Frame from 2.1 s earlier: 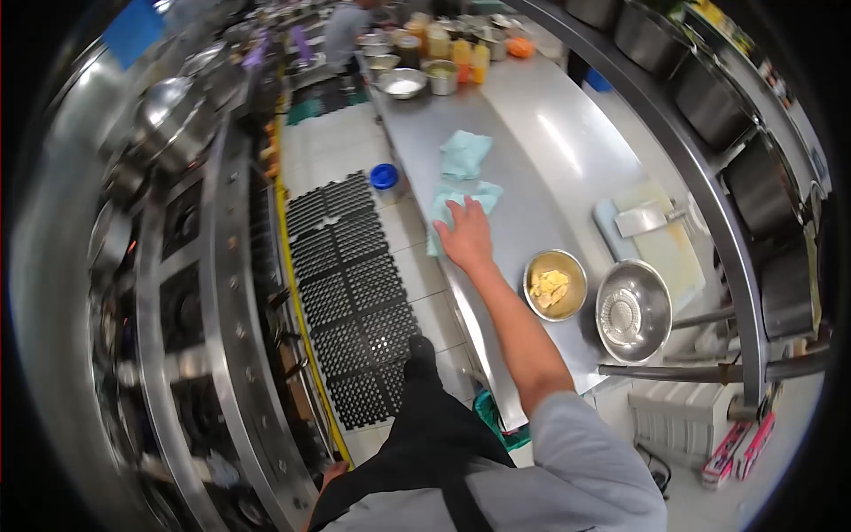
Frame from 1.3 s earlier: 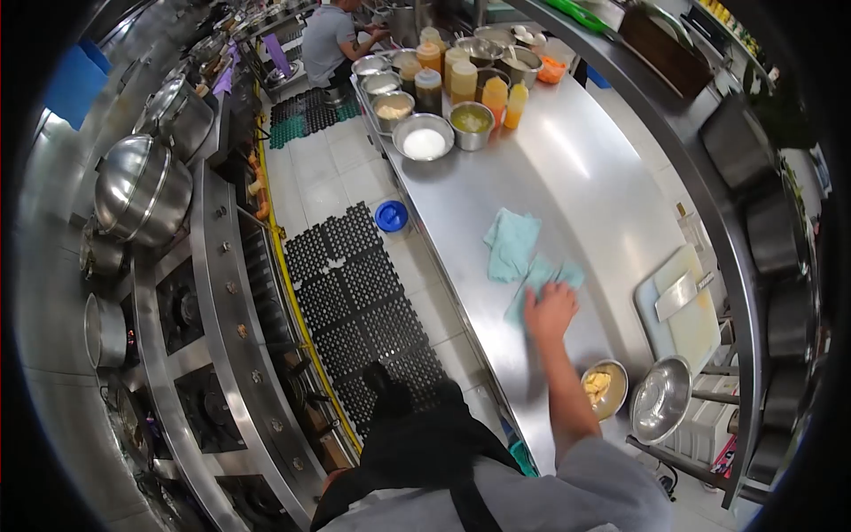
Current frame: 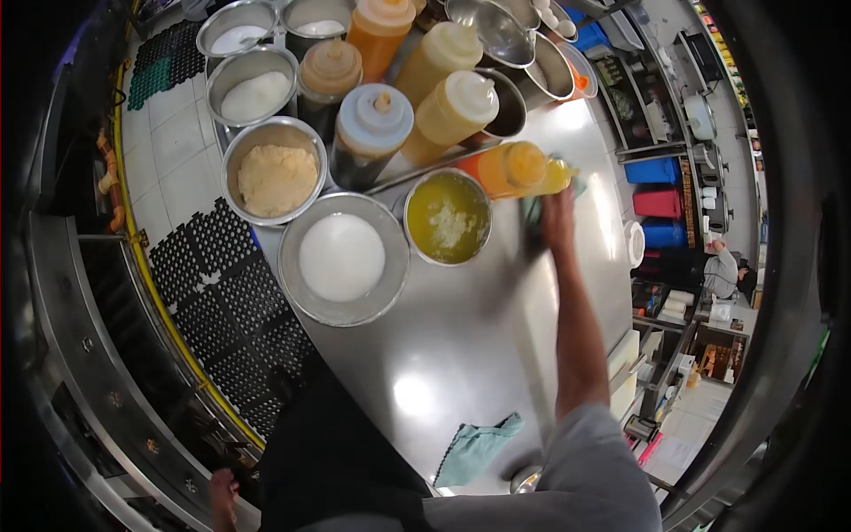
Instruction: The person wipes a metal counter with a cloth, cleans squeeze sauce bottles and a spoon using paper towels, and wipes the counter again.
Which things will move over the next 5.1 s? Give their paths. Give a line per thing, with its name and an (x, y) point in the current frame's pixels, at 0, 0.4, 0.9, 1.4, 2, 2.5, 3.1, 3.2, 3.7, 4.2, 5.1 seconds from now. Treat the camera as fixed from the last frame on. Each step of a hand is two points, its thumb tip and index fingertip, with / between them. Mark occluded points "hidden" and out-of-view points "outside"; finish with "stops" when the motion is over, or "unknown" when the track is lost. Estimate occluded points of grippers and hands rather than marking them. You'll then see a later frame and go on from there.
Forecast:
teal cleaning cloth: (548, 202) (595, 263) (554, 161) stops
light teal cleaning cloth: (476, 450) (476, 450) (476, 450) (430, 422) (157, 443) (385, 441) (406, 333) stops
left hand: (225, 471)/(229, 472) (227, 452)/(231, 451) (221, 449)/(226, 450) (197, 410)/(203, 411) (153, 433)/(165, 427) (164, 429)/(163, 411) (158, 401)/(162, 398) (152, 402)/(156, 403) (152, 430)/(152, 437) (122, 178)/(135, 179) outside
right hand: (549, 199)/(563, 179) (592, 255)/(605, 259) (541, 282)/(560, 261) (441, 420)/(467, 402) (163, 405)/(155, 418) (380, 447)/(412, 428) (313, 421)/(326, 392) (305, 444)/(310, 424) (354, 481)/(352, 480) (351, 460)/(366, 446) (341, 440)/(400, 421)

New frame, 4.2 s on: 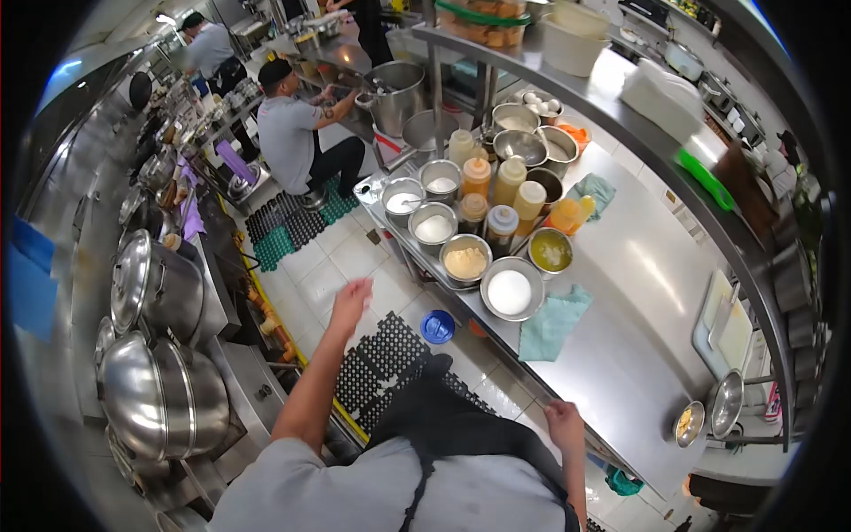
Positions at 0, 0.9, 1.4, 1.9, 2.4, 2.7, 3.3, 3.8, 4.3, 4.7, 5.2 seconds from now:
slim squeeze bottle of brown sauce: hidden (482, 154) (460, 136) (427, 143) (459, 191) stops
left hand: (368, 284)/(371, 287) (470, 154)/(486, 149) (450, 135)/(457, 118) (413, 137)/(420, 117) (452, 188)/(466, 175) (453, 150)/(464, 138) (426, 157)/(422, 156) (414, 170)/(408, 167) (455, 142)/(458, 120) (460, 150)/(468, 122) (481, 181)/(484, 158)
right hand: (546, 412)/(553, 404) (537, 403)/(570, 383) (534, 403)/(571, 380) (531, 402)/(571, 380) (532, 402)/(570, 380) (531, 403)/(570, 381) (530, 402)/(570, 380) (530, 404)/(571, 381) (530, 399)/(570, 381) stops

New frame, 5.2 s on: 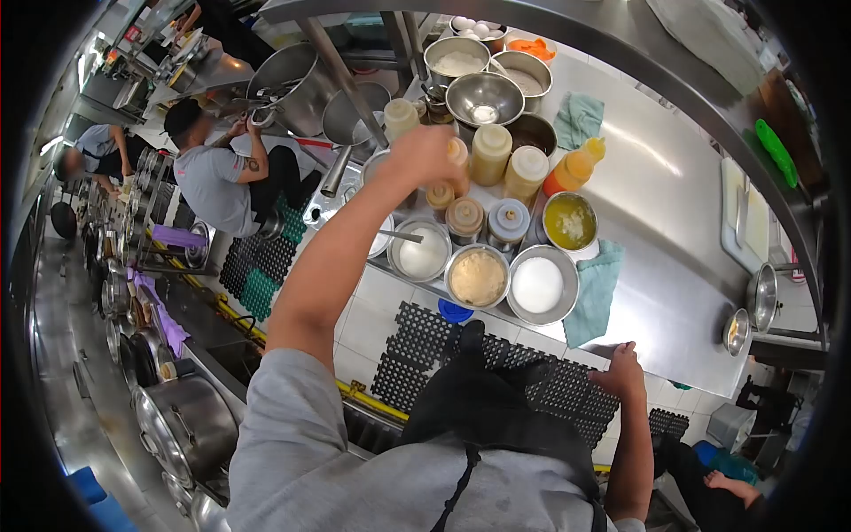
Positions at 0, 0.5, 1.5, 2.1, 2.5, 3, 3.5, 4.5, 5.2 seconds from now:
slim squeeze bottle of brown sauce: (439, 198) (439, 198) (439, 198) (439, 198) (439, 198) (439, 198) (435, 202) (354, 170) (424, 402)
pale yellow squeeze bottle: (489, 153) (491, 154) (479, 174) stops
left hand: (459, 178)/(447, 138) (485, 152)/(501, 113) (531, 178)/(544, 135) (527, 171)/(521, 117) (468, 235)/(479, 192) (424, 205)/(424, 169) (439, 222)/(436, 188) (392, 220)/(352, 132) (461, 437)/(440, 401)
right hand: (591, 379)/(626, 346) (591, 378)/(627, 346) (589, 370)/(614, 357) (589, 370)/(621, 350) (589, 369)/(615, 358) (588, 371)/(612, 358) (588, 368)/(610, 360) (595, 373)/(602, 356) unknown

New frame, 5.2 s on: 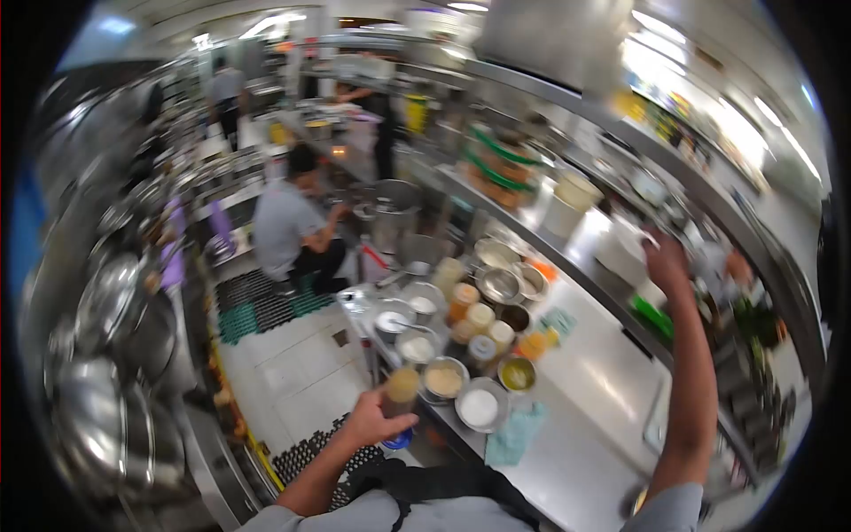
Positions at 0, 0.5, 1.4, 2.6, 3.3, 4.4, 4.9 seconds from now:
slim squeeze bottle of brown sauce: (399, 394) (345, 448) (495, 421) (518, 422) (556, 412) (629, 440) (645, 450)
white paper towel: hidden (634, 240) (472, 423) (543, 401) (595, 396) (672, 441) (669, 472)
left hand: (414, 420)/(409, 397) (363, 470)/(350, 443) (498, 456)/(507, 425) (522, 449)/(527, 417) (562, 441)/(557, 421) (627, 471)/(641, 445) (621, 488)/(627, 477)
right hand: (645, 242)/(648, 228) (642, 231)/(644, 230) (492, 406)/(500, 397) (559, 402)/(536, 402) (601, 391)/(589, 388) (676, 454)/(674, 424) (671, 468)/(683, 445)

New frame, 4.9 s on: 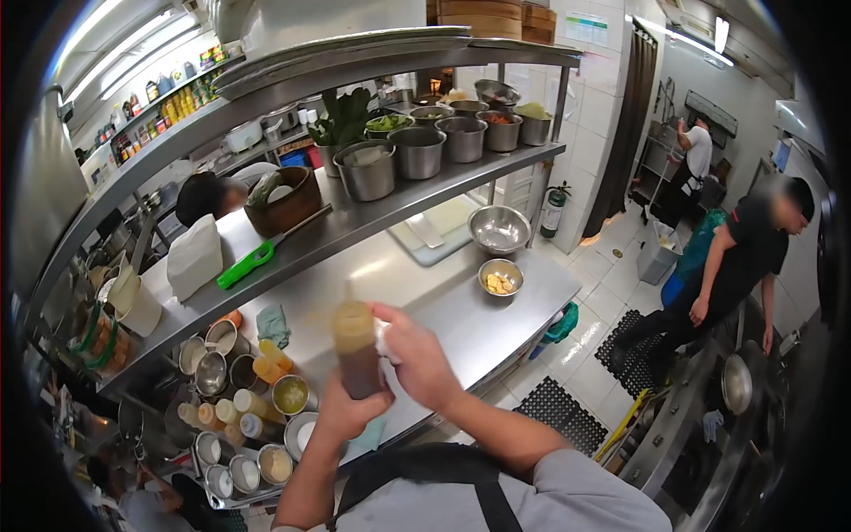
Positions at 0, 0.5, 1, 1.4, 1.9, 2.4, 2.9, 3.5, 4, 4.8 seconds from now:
slim squeeze bottle of brown sauce: (356, 350) (367, 321) (367, 340) (352, 325) (336, 318) (355, 313) (445, 340) (485, 363) (455, 377) (456, 414)
white paper towel: (386, 343) (394, 324) (388, 298) (378, 308) (363, 294) (373, 347) (464, 354) (507, 379) hidden hidden
left hand: (386, 396)/(381, 378) (408, 365)/(376, 331) (376, 404)/(399, 385) (342, 381)/(375, 378) (292, 320)/(328, 291) (322, 331)/(362, 315) (339, 396)/(348, 393) (387, 415)/(370, 395) (476, 390)/(462, 357) (473, 409)/(463, 393)
right hand: (377, 344)/(362, 311) (363, 327)/(369, 262) (412, 239)/(323, 260) (385, 263)/(331, 272) (310, 308)/(334, 245) (332, 362)/(344, 319) (445, 366)/(433, 356) (482, 399)/(471, 382) (483, 365)/(459, 388) (455, 356)/(430, 364)

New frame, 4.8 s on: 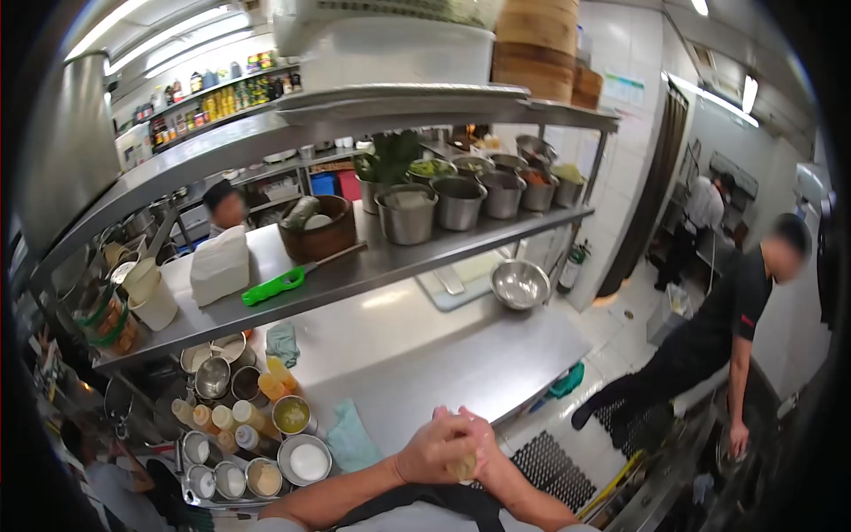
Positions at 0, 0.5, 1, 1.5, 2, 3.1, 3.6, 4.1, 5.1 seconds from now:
slim squeeze bottle of brown sauce: (460, 460) (424, 456) (387, 466) (325, 482) (399, 465) (390, 464) (373, 474) (377, 452) (452, 434)
left hand: (480, 458)/(475, 443) (443, 456)/(427, 443) (399, 482)/(388, 465) (309, 469)/(345, 434) (409, 494)/(411, 454) (419, 472)/(402, 465) (394, 483)/(374, 469) (397, 461)/(380, 449) (481, 437)/(460, 430)
right hand: (464, 404)/(440, 409) (420, 432)/(401, 436) (384, 461)/(369, 458) (320, 503)/(327, 481) (402, 476)/(406, 452) (512, 483)/(507, 477) (532, 499)/(531, 494) (544, 523)/(550, 527) (530, 441)/(530, 439)

